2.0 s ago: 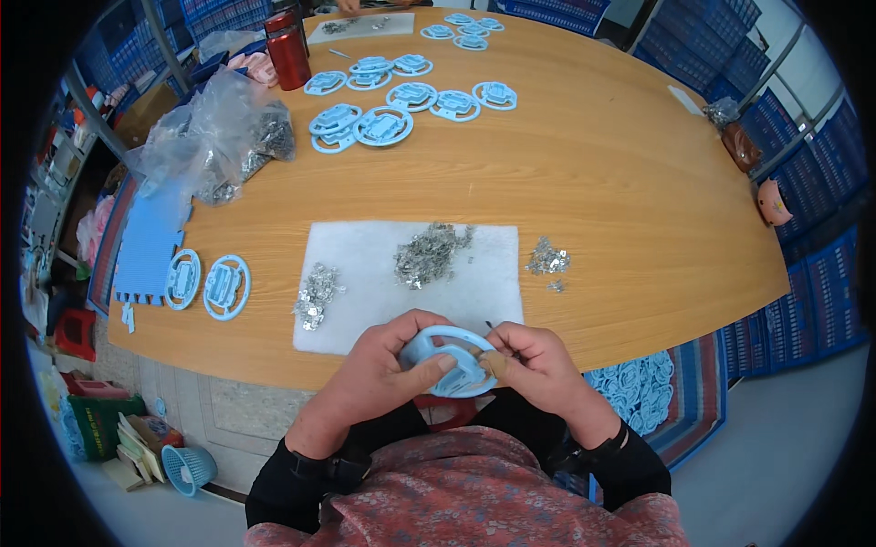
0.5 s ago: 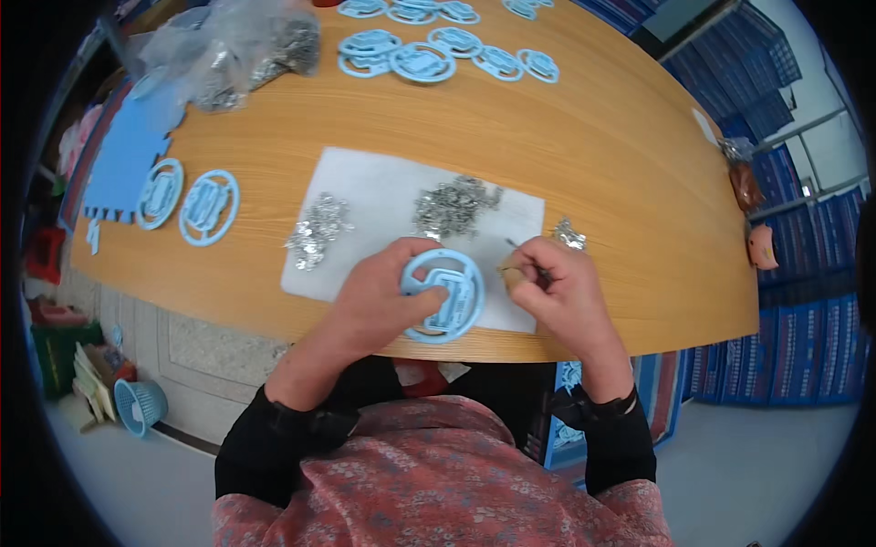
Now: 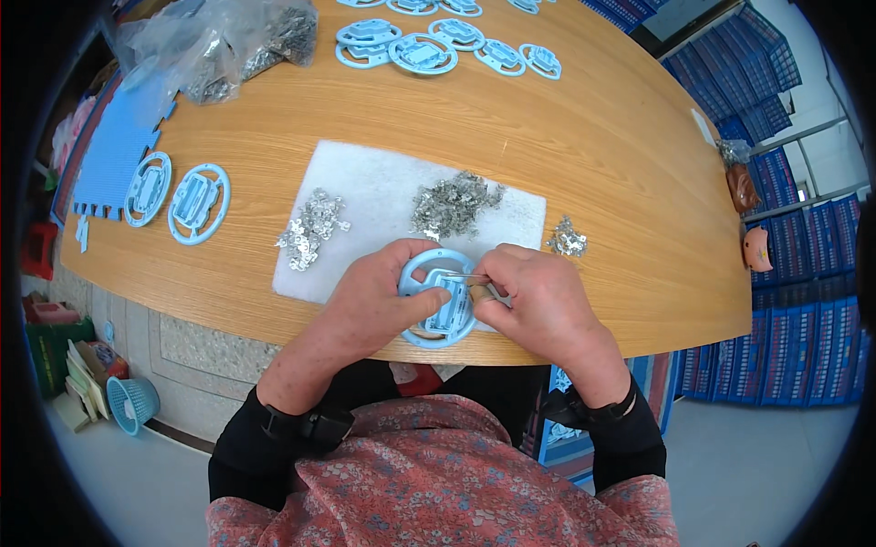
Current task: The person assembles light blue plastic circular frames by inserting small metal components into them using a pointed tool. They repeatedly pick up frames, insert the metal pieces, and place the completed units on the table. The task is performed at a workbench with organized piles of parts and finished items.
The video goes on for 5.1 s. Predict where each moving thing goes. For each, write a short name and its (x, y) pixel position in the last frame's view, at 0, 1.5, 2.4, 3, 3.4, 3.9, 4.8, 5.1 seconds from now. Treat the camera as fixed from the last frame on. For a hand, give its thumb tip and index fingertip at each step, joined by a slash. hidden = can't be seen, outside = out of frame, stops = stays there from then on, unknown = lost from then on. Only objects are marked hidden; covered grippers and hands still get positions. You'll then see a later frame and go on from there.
light blue plastic circular frame: (438, 298) (463, 331) (416, 309) (442, 315) (361, 331) (375, 315) (408, 304) (407, 305)
thin pointed metal tool: (479, 283) (518, 271) (510, 265) (530, 285) (375, 223) (451, 244) (424, 270) (425, 288)
left hand: (444, 294)/(436, 257) (447, 319)/(477, 268) (426, 276)/(461, 284) (421, 306)/(428, 263) (351, 316)/(355, 284) (351, 282)/(373, 260) (386, 264)/(404, 247) (385, 261)/(403, 245)
right hand: (481, 300)/(488, 284) (492, 289)/(480, 293) (468, 289)/(473, 287) (498, 298)/(478, 302) (373, 240)/(368, 222) (426, 261)/(432, 254) (429, 287)/(424, 269) (444, 309)/(424, 273)

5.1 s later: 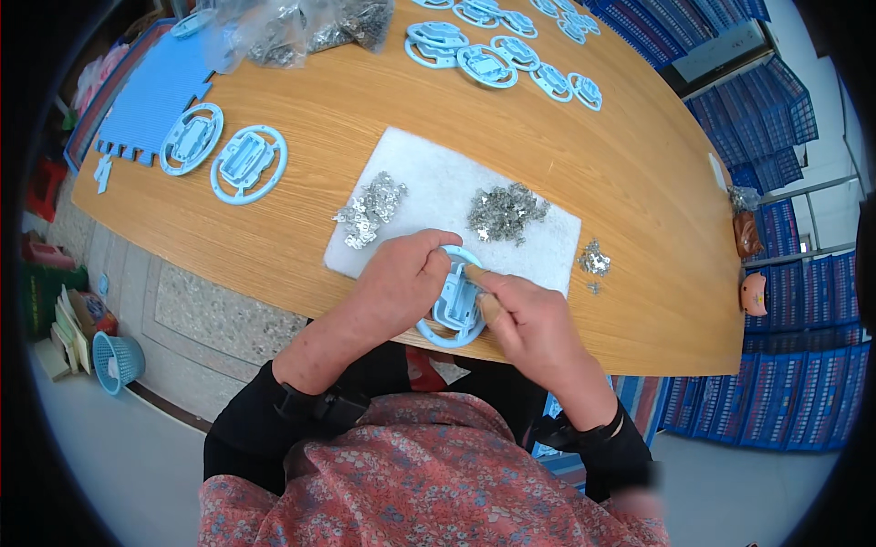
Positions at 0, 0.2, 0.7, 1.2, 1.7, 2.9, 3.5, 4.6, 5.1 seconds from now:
light blue plastic circular frame: (450, 298) (452, 296) (452, 296) (451, 297) (452, 298) (493, 331) (459, 302) (449, 290) (458, 270)
thin pointed metal tool: (476, 283) (503, 272) (493, 283) (483, 284) (483, 282) (525, 273) (519, 286) (553, 283) (574, 299)
left hand: (438, 253)/(452, 242) (437, 251)/(452, 242) (435, 252)/(450, 243) (439, 251)/(453, 243) (436, 250)/(452, 244) (470, 311)/(496, 266) (478, 279)/(500, 266) (466, 259)/(519, 271) (469, 229)/(535, 254)
right hand: (490, 306)/(479, 270) (504, 298)/(500, 248) (499, 306)/(487, 265) (496, 305)/(482, 273) (496, 296)/(482, 278) (521, 287)/(501, 285) (494, 308)/(495, 296) (533, 307)/(528, 297) (548, 312)/(547, 309)

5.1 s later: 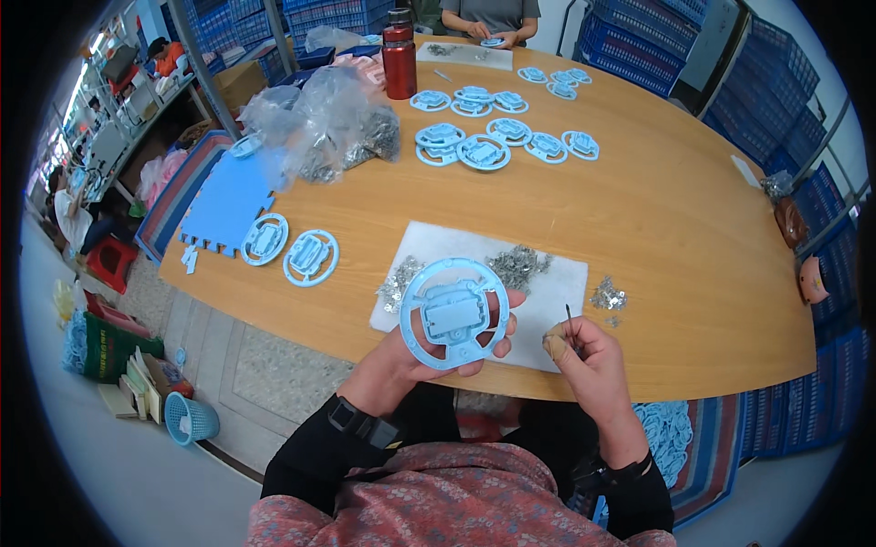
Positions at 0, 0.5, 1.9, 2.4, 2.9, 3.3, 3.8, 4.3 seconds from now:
light blue plastic circular frame: (453, 313) (466, 312) (459, 299) (489, 312) (456, 305) (521, 325) (580, 353) (603, 376)
thin pointed metal tool: (571, 330) (585, 338) (592, 339) (610, 338) (606, 342) (595, 360) (626, 359) (654, 370)
left hand: (452, 282)/(518, 295) (474, 297)/(499, 293) (465, 289)/(489, 291) (485, 297)/(511, 303) (462, 281)/(508, 289) (539, 310)/(559, 313) (556, 335)/(570, 305) (575, 347)/(591, 324)
right hand: (547, 343)/(550, 342) (569, 348)/(571, 352) (572, 345)/(572, 348) (590, 346)/(590, 351) (587, 346)/(584, 350) (583, 367)/(582, 362) (605, 365)/(598, 355) (637, 384)/(626, 379)

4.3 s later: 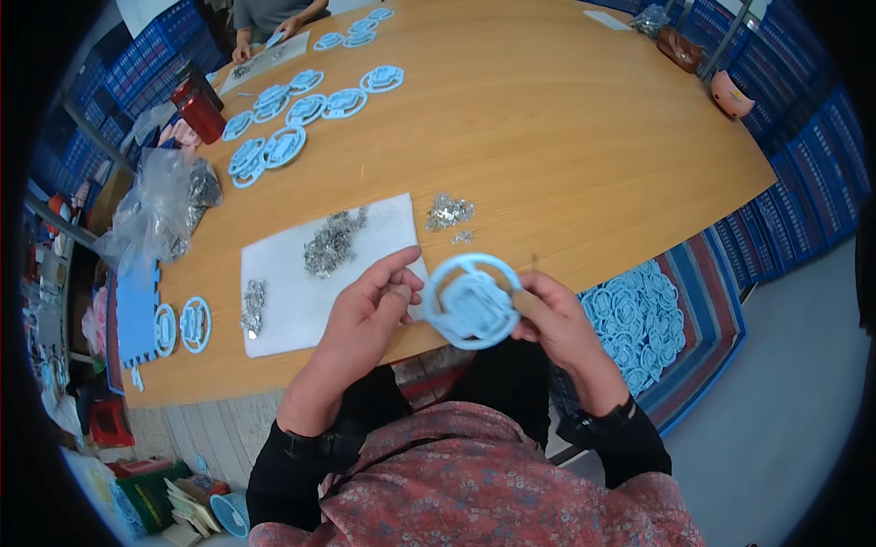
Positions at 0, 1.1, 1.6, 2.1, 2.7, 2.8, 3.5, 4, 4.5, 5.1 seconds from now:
light blue plastic circular frame: (283, 146) (286, 132) (344, 230) (378, 344) (356, 315) (354, 315) (373, 323) (365, 321) (372, 318) (373, 320)
thin pointed metal tool: (534, 268) hidden hidden (446, 312) (468, 243) (465, 245) (407, 290) (411, 260) (398, 290) (385, 292)
left hand: (405, 292)/(419, 257) (277, 143)/(278, 139) (302, 226)/(329, 223) (369, 315)/(387, 305) (338, 289)/(351, 284) (337, 290)/(350, 284) (380, 283)/(384, 285) (368, 285)/(370, 287) (356, 285)/(370, 276) (369, 293)/(374, 279)
right hand: (517, 292)/(505, 291) (631, 275)/(620, 269) (440, 250)/(434, 233) (422, 330)/(416, 328) (462, 248)/(467, 238) (458, 254)/(463, 244) (404, 290)/(390, 269) (397, 291)/(397, 285) (401, 306)/(399, 289) (394, 302)/(392, 286)

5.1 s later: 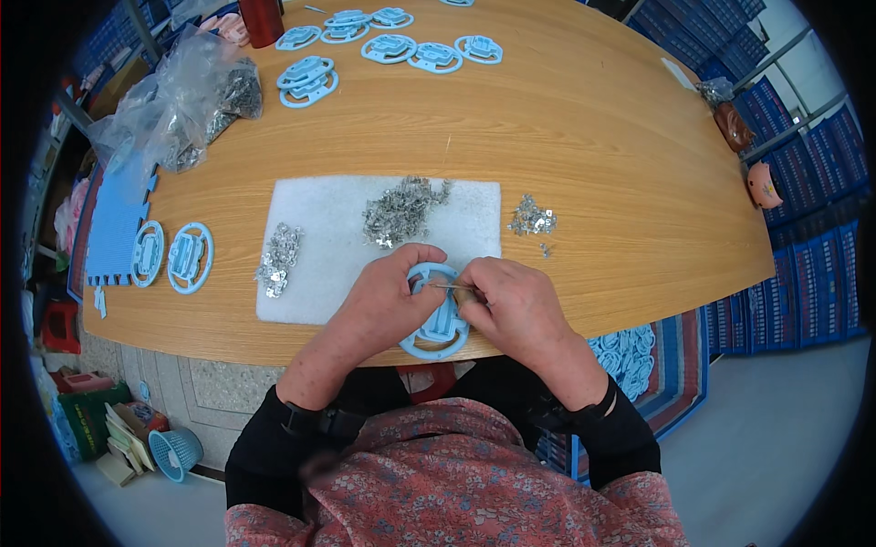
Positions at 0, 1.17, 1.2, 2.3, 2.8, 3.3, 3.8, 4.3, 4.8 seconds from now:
light blue plastic circular frame: (434, 313) (433, 309) (432, 308) (402, 297) (462, 295) (404, 311) (396, 306) (397, 306) (398, 313)
thin pointed metal tool: (458, 287) (467, 287) (479, 286) hidden (529, 319) (468, 246) (466, 200) (470, 196) (470, 211)
left hand: (435, 281)/(438, 265) (417, 265)/(435, 258) (415, 265)/(434, 257) (408, 261)/(442, 259) (425, 296)/(435, 256) (396, 298)/(400, 276) (390, 287)/(390, 273) (392, 281)/(394, 267) (388, 267)/(392, 266)
right hand: (466, 300)/(470, 283) (485, 305)/(474, 280) (486, 303)/(477, 278) (440, 329)/(424, 285) (489, 336)/(494, 321) (463, 268)/(458, 274) (470, 218)/(466, 206) (473, 213)/(475, 207) (472, 231)/(479, 228)

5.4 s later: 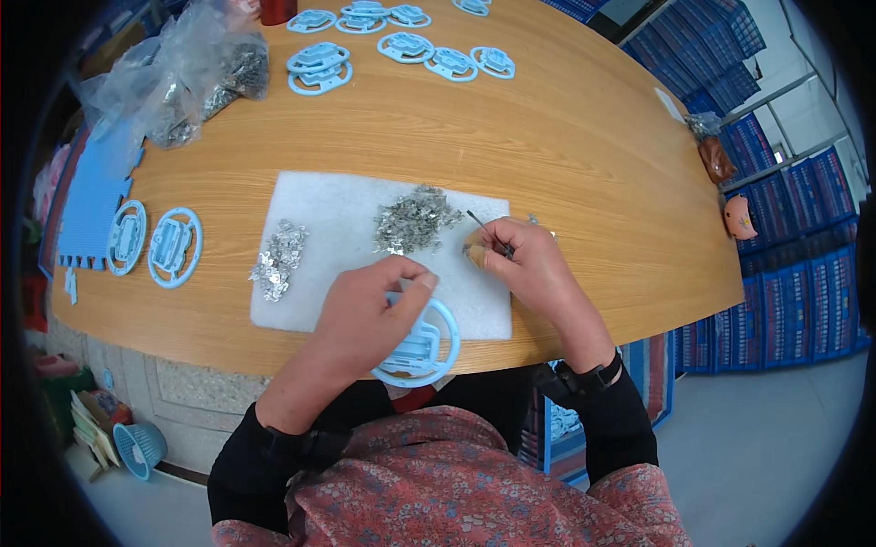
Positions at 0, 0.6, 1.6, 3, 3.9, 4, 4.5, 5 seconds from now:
light blue plastic circular frame: (415, 339) (423, 329) (426, 319) (425, 310) (429, 315) (431, 314) (437, 348) (380, 326)
thin pointed metal tool: (486, 230) (480, 253) (491, 250) (480, 298) (464, 308) (483, 291) (488, 296) (472, 334)
left hand: (426, 282)/(420, 285) (447, 275)/(435, 270) (451, 262)/(437, 259) (411, 299)/(400, 272) (420, 299)/(410, 273) (416, 301)/(409, 270) (422, 342)/(444, 286) (381, 295)/(424, 289)
right hand: (482, 255)/(481, 246) (478, 271)/(474, 256) (475, 266)/(474, 259) (471, 309)/(476, 290) (470, 316)/(463, 275) (474, 300)/(475, 266) (464, 314)/(452, 314) (436, 329)/(434, 301)

